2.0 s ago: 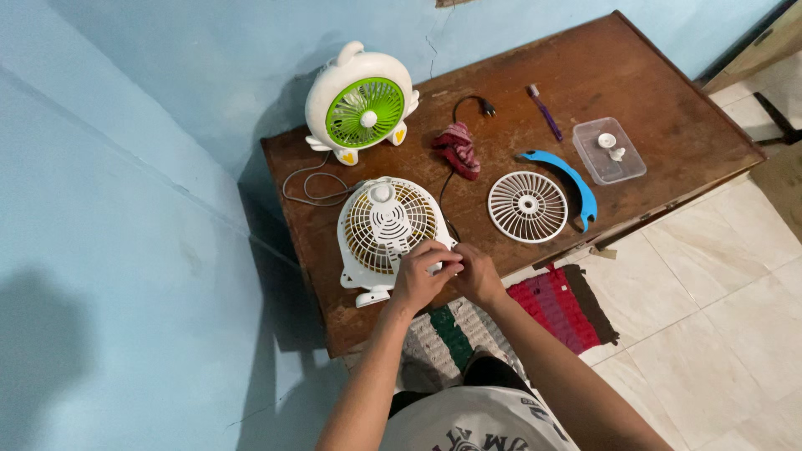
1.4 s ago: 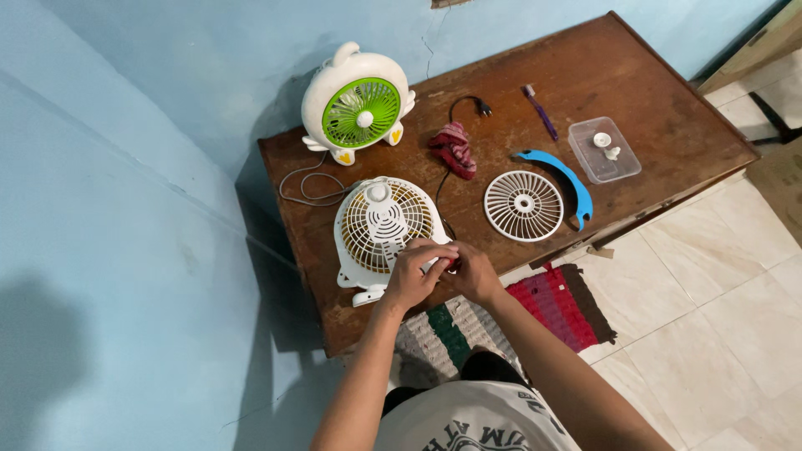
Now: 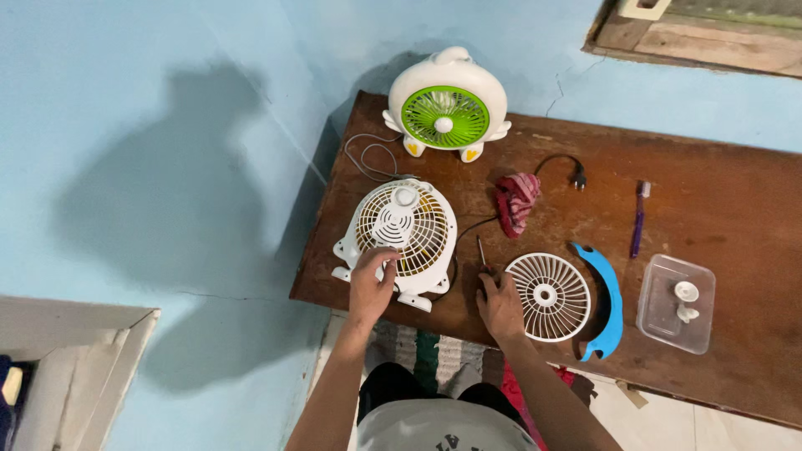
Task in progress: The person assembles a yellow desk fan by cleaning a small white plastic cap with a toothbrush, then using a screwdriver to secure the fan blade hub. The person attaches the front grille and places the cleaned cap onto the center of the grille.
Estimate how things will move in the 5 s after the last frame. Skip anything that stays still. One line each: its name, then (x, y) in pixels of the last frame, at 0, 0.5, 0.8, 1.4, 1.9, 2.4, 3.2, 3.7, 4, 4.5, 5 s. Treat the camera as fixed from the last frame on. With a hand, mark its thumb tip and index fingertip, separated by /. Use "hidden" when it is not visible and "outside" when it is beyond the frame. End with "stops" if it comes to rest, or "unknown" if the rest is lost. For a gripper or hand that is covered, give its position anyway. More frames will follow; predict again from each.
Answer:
yellow desk fan with white back: (401, 238) (406, 242) (401, 232) (404, 215) (394, 218) (389, 219) (381, 215) stops
small white plastic cap with stem: (687, 313) (687, 313) (687, 313) (687, 313) (687, 313) (687, 313) (687, 313) (687, 313) (672, 305) (642, 243) (607, 167)
purple toothbrush: (639, 219) (639, 219) (639, 219) (639, 219) (639, 219) (639, 219) (639, 219) (639, 219) (639, 219) (639, 219) (625, 203)
left hand: (392, 262)/(396, 255) (399, 262)/(371, 224) (399, 252)/(370, 208) (378, 242)/(370, 209) (356, 254)/(362, 220) (337, 249)/(338, 231) (410, 251)/(415, 238) (602, 283)/(607, 279) (635, 288)/(640, 283) (626, 249)/(625, 240) (601, 176)/(596, 168)
right hand: (479, 291)/(482, 270) (450, 283)/(456, 279) (445, 275)/(446, 267) (419, 229)/(437, 210) (347, 236)/(355, 223) (436, 261)/(455, 247) (510, 301)/(513, 298) (665, 324)/(668, 314) (666, 313)/(664, 306) (653, 244)/(651, 241) (620, 223)/(625, 208)

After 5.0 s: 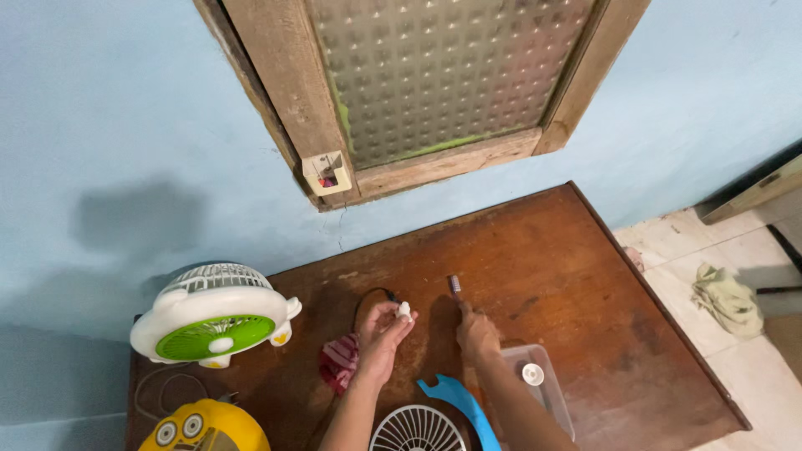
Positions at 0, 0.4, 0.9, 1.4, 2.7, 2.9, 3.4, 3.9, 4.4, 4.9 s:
small white plastic cap with stem: (403, 311) (415, 316) (423, 357) (446, 382) (477, 441) (463, 444) (457, 446) (452, 432) (463, 427) (469, 439)
purple toothbrush: (459, 298) (460, 314) (469, 340) (479, 367) (521, 429) (524, 420) (509, 442) (498, 437) (512, 426) (505, 429)
left hand: (406, 317)/(400, 307) (420, 324)/(413, 306) (428, 356)/(419, 358) (445, 383)/(432, 360) (458, 429)/(468, 431) (445, 431)/(455, 430) (441, 429)/(454, 434) (438, 418)/(444, 418) (463, 427)/(455, 407) (466, 439)/(459, 431)
right hand: (463, 321)/(462, 302) (471, 343)/(468, 325) (480, 370)/(476, 353) (500, 399)/(489, 385) (560, 432)/(549, 413) (561, 428)/(555, 410) (559, 438)/(541, 423) (542, 438)/(530, 421) (549, 434)/(543, 413) (531, 450)/(524, 446)

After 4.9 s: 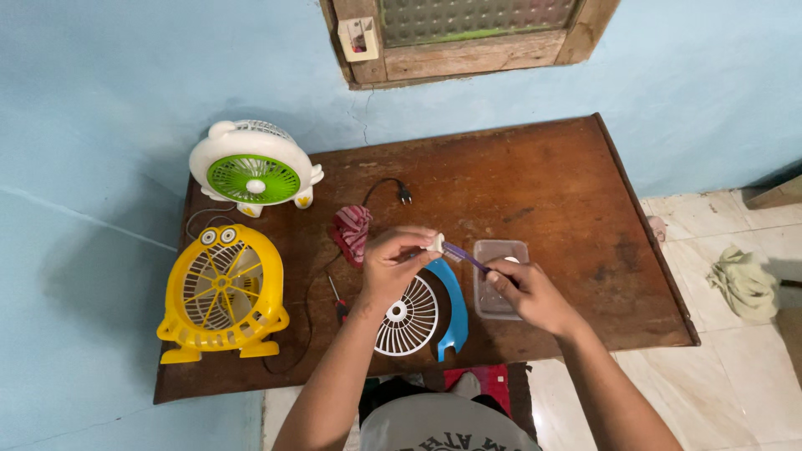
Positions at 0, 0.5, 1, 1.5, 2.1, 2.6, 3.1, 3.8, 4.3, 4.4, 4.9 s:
small white plastic cap with stem: (435, 243) (425, 247) (430, 258) (431, 260) (430, 250) (431, 246) (434, 249) (445, 259) (444, 254) (446, 254) (424, 238)
purple toothbrush: (470, 259) (480, 251) (479, 249) (475, 259) (468, 256) (468, 255) (469, 264) (477, 263) (480, 267) (475, 274) (486, 271)
left hand: (435, 253)/(429, 243) (425, 256)/(419, 242) (420, 251)/(427, 254) (418, 254)/(427, 255) (422, 256)/(421, 242) (431, 256)/(425, 245) (433, 259)/(429, 246) (438, 252)/(443, 257) (446, 260)/(444, 246) (446, 260)/(444, 247) (429, 247)/(416, 226)
right hand: (487, 274)/(483, 276) (503, 267)/(500, 271) (510, 257)/(506, 244) (510, 262)/(505, 249) (493, 270)/(491, 261) (491, 270)/(488, 266) (487, 278)/(485, 278) (505, 270)/(499, 257) (487, 284)/(487, 280) (483, 290)/(475, 296) (499, 281)/(485, 301)

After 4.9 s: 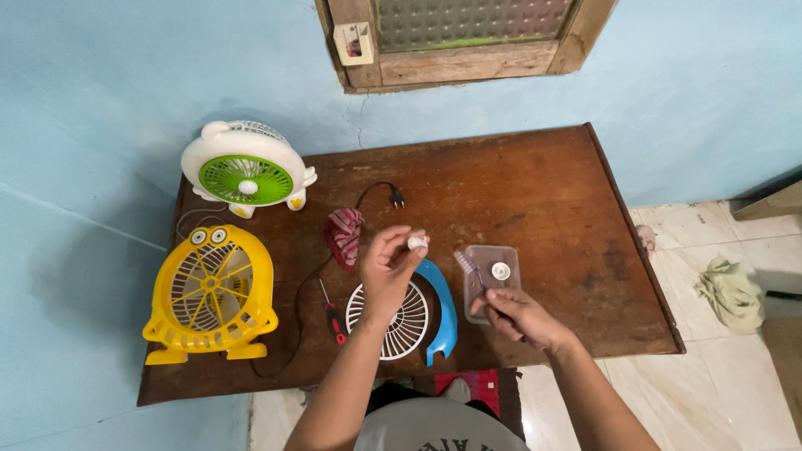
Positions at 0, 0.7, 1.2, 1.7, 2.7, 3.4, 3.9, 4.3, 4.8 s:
small white plastic cap with stem: (417, 242) (434, 260) (431, 277) (415, 274) (284, 288) (300, 292) (296, 299) (296, 300) (293, 293)
purple toothbrush: (477, 276) (467, 265) (460, 282) (442, 284) (372, 280) (329, 302) (321, 308) (322, 304) (340, 292)
left hand: (422, 251)/(409, 230) (443, 272)/(439, 261) (428, 282)/(426, 272) (400, 271)/(410, 267) (284, 293)/(274, 295) (289, 293)/(299, 286) (284, 291)/(295, 290) stops
right hand: (490, 286)/(476, 306) (489, 274)/(493, 277) (479, 288)/(485, 295) (459, 289)/(464, 297) (374, 300)/(376, 312) (337, 311)/(350, 320) (331, 317)/(342, 325) (332, 313)/(345, 321) (347, 308)/(355, 315)

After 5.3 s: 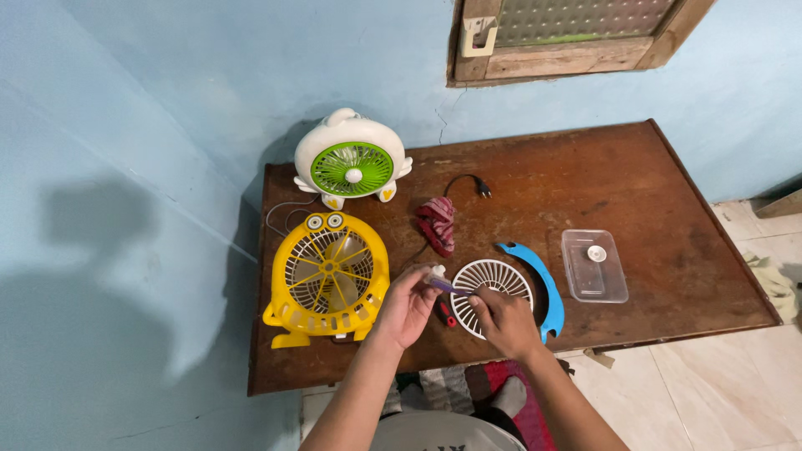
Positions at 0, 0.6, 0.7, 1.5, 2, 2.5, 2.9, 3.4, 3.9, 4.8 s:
small white plastic cap with stem: (435, 273) (431, 272) (431, 274) (425, 282) (441, 294) (449, 286) (429, 274) (429, 279) (424, 285) (462, 264)
purple toothbrush: (456, 291) (470, 269) (469, 272) (468, 288) (470, 281) (478, 258) (440, 288) (456, 283) (470, 279) (508, 271)
left hand: (422, 270)/(429, 266) (430, 279)/(426, 266) (428, 281)/(425, 266) (413, 283)/(422, 278) (430, 288)/(438, 289) (446, 298)/(446, 283) (429, 286)/(422, 272) (421, 280)/(425, 275) (414, 286)/(426, 282) (454, 265)/(461, 254)
right hand: (477, 297)/(483, 305) (483, 285)/(487, 301) (480, 287)/(485, 307) (484, 296)/(490, 302) (473, 289)/(472, 288) (459, 277)/(454, 277) (460, 292)/(463, 307) (472, 288)/(479, 299) (483, 288)/(488, 301) (521, 273)/(523, 287)

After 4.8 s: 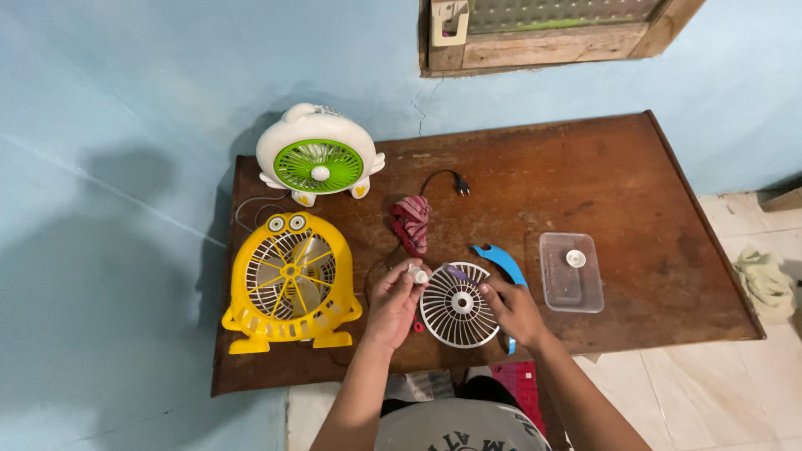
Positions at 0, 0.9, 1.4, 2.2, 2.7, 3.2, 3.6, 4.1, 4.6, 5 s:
small white plastic cap with stem: (417, 274) (440, 259) (413, 280) (370, 304) (283, 283) (284, 274) (291, 273) stops
purple toothbrush: (470, 281) (470, 254) (453, 264) (439, 272) (473, 280) stops
left hand: (408, 275)/(418, 263) (432, 265)/(438, 254) (402, 288)/(402, 281) (373, 312)/(365, 299) (288, 290)/(283, 276) (286, 279)/(284, 269) (293, 277)/(294, 267) (282, 287)/(278, 259) (367, 297)/(372, 293) (478, 275)/(485, 271)
right hand: (480, 285)/(483, 299) (495, 263)/(497, 270) (478, 274)/(475, 266) (437, 287)/(434, 278) (338, 280)/(334, 270) (311, 274)/(313, 264) (313, 276)/(312, 266) (309, 285)/(311, 272) (438, 307)/(442, 299) (548, 301)/(552, 291)

